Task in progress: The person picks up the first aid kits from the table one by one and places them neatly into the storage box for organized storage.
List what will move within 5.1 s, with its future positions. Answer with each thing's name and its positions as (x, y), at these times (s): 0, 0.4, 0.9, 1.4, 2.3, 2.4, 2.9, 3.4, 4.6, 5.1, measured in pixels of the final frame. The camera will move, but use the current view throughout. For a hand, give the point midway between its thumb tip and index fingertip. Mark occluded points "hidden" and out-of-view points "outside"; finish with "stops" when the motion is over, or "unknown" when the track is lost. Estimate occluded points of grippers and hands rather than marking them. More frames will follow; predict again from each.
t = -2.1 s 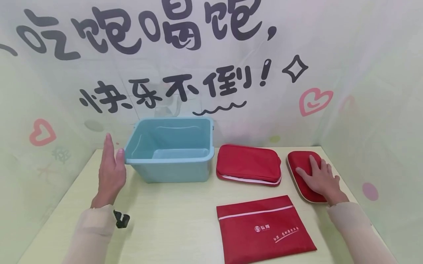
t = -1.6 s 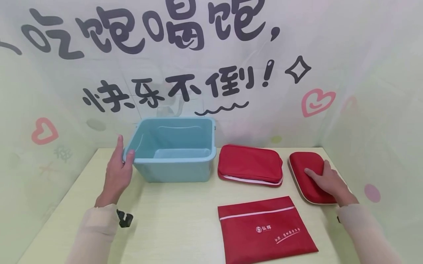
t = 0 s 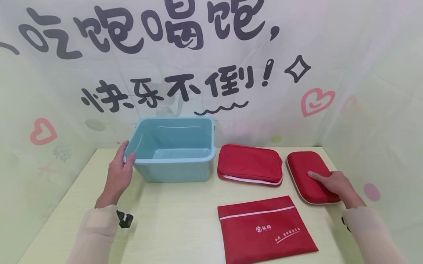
red hard-shell first aid case: (312, 177) (312, 176) (312, 175) (311, 171) (306, 155) (305, 153) (296, 151) (282, 145) (257, 131) (245, 129)

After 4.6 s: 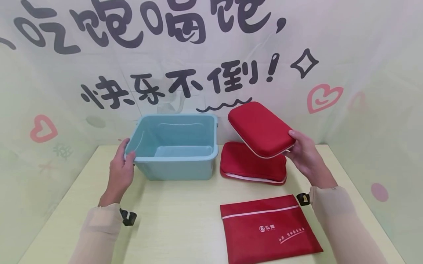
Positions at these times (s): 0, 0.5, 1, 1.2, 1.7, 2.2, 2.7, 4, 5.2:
red hard-shell first aid case: (261, 129) (249, 127) (238, 129) (232, 128) (219, 130) (205, 130) (194, 131) (177, 136) (186, 152)
right hand: (278, 130) (267, 126) (256, 125) (250, 124) (236, 123) (224, 122) (213, 124) (193, 125) (220, 117)

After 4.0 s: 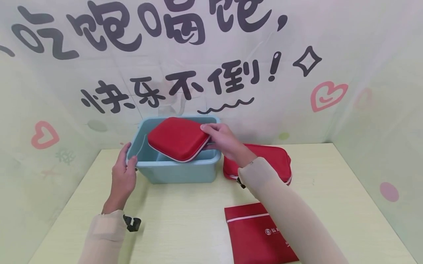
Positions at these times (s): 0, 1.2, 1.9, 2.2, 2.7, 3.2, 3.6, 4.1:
red hard-shell first aid case: (178, 139) (188, 155) stops
right hand: (194, 128) (222, 118) (238, 125) (246, 129) (255, 134) (267, 138) (275, 140) (282, 142)

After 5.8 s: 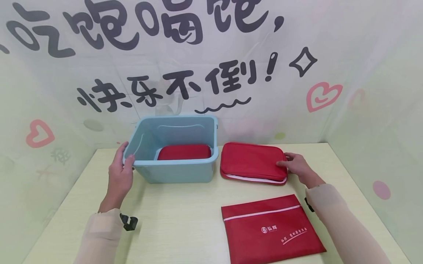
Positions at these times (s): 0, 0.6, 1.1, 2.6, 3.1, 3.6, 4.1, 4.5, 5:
red soft pouch with white zipper: (254, 162) (253, 162) (253, 162) (256, 159) (260, 150) (264, 138) (259, 130) (244, 131) (226, 131)
right hand: (274, 158) (277, 159) (278, 160) (281, 152) (287, 145) (292, 136) (288, 131) (275, 129) (257, 125)

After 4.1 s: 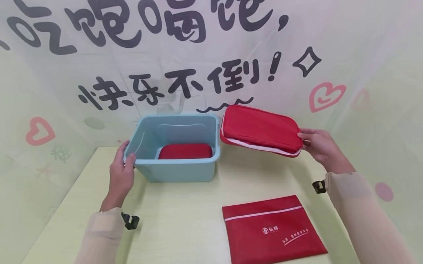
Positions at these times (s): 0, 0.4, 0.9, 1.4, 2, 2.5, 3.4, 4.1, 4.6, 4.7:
red soft pouch with white zipper: (261, 131) (247, 131) (228, 131) (212, 131) (193, 134) (183, 135) (180, 141) (179, 149) stops
right hand: (291, 131) (277, 129) (259, 125) (244, 123) (225, 123) (213, 122) (198, 127) (216, 118) (224, 121) (225, 122)

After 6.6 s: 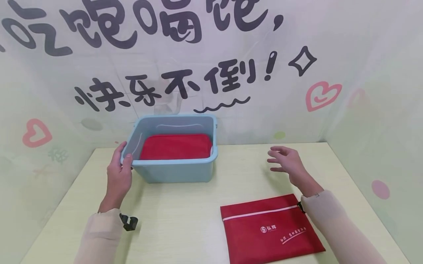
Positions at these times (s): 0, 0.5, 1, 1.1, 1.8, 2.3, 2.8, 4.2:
right hand: (264, 149) (270, 158) (275, 169) (276, 171) (279, 177) (280, 186) (276, 197) (277, 206)

